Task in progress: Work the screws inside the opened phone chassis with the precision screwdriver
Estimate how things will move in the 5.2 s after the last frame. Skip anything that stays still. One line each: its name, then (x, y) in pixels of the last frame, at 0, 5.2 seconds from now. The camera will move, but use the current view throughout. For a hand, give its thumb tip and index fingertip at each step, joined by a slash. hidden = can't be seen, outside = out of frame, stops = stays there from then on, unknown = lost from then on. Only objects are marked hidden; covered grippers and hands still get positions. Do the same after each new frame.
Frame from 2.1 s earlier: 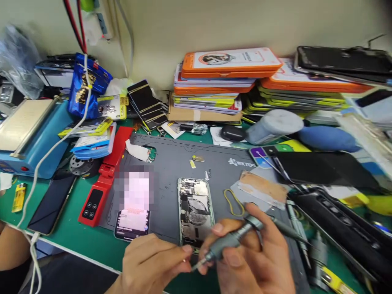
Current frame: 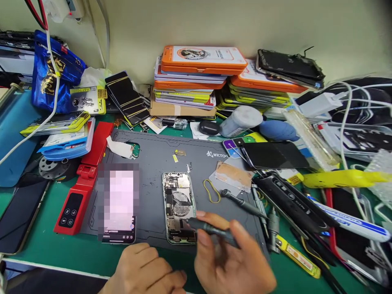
left hand: (180, 292)/(185, 277) (89, 236)/(91, 217)

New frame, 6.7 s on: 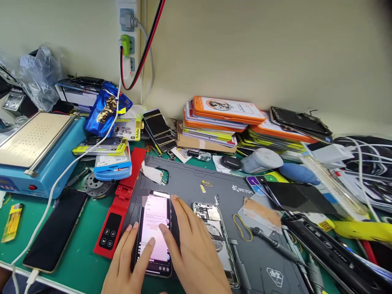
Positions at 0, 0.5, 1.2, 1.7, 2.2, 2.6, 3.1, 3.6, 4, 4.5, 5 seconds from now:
left hand: (160, 282)/(150, 238) (159, 268)/(147, 237) (145, 264)/(142, 229) (145, 246)/(148, 216) (145, 249)/(143, 216) (140, 250)/(145, 214) (142, 251)/(147, 215) (141, 251)/(146, 214) (147, 251)/(146, 214) (145, 245)/(145, 212) (145, 246)/(146, 213)
right hand: (164, 225)/(170, 199) (158, 219)/(160, 196) (173, 244)/(175, 215) (173, 241)/(175, 214) (173, 243)/(176, 215) (174, 245)/(175, 216) (173, 255)/(175, 219) (171, 252)/(175, 217) (176, 248)/(176, 216) (167, 246)/(175, 213) (168, 243)/(175, 211)

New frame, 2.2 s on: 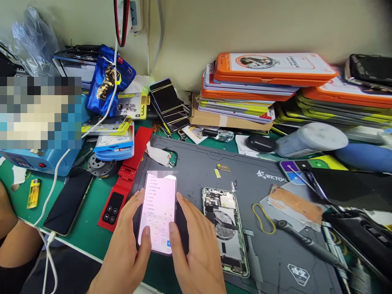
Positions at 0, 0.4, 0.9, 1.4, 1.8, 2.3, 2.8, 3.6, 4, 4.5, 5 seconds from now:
left hand: (145, 226)/(143, 196) (140, 226)/(144, 195) (142, 228)/(146, 195) (140, 227)/(145, 195) (146, 227)/(146, 194) (145, 223)/(145, 193) (145, 224)/(145, 194) (146, 223)/(146, 194) (148, 223)/(145, 194) (143, 214)/(145, 189) (141, 214)/(144, 191)
right hand: (173, 224)/(178, 198) (174, 226)/(177, 199) (173, 234)/(176, 201) (170, 232)/(177, 199) (175, 229)/(178, 198) (166, 226)/(178, 195) (168, 223)/(178, 194) (168, 221)/(178, 195) (171, 224)/(178, 195) (170, 229)/(179, 198) (171, 230)/(179, 200)

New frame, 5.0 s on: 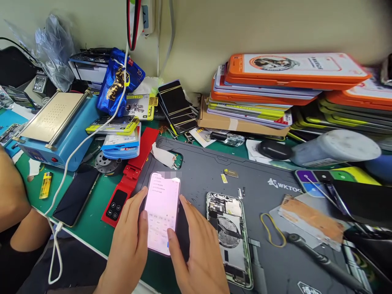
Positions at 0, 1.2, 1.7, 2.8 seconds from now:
left hand: (143, 212)/(147, 190) (141, 233)/(150, 228) (141, 235)/(150, 230) (141, 231)/(150, 228)
right hand: (172, 230)/(182, 201) (163, 211)/(175, 186) (165, 214)/(173, 189) (164, 207)/(174, 182)

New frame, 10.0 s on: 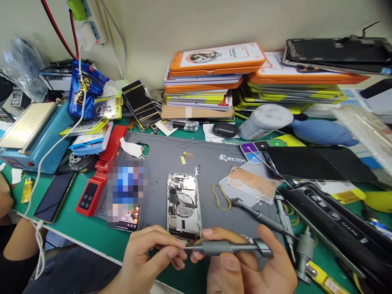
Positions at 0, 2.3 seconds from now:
left hand: (176, 247)/(184, 246) (184, 259)/(187, 250)

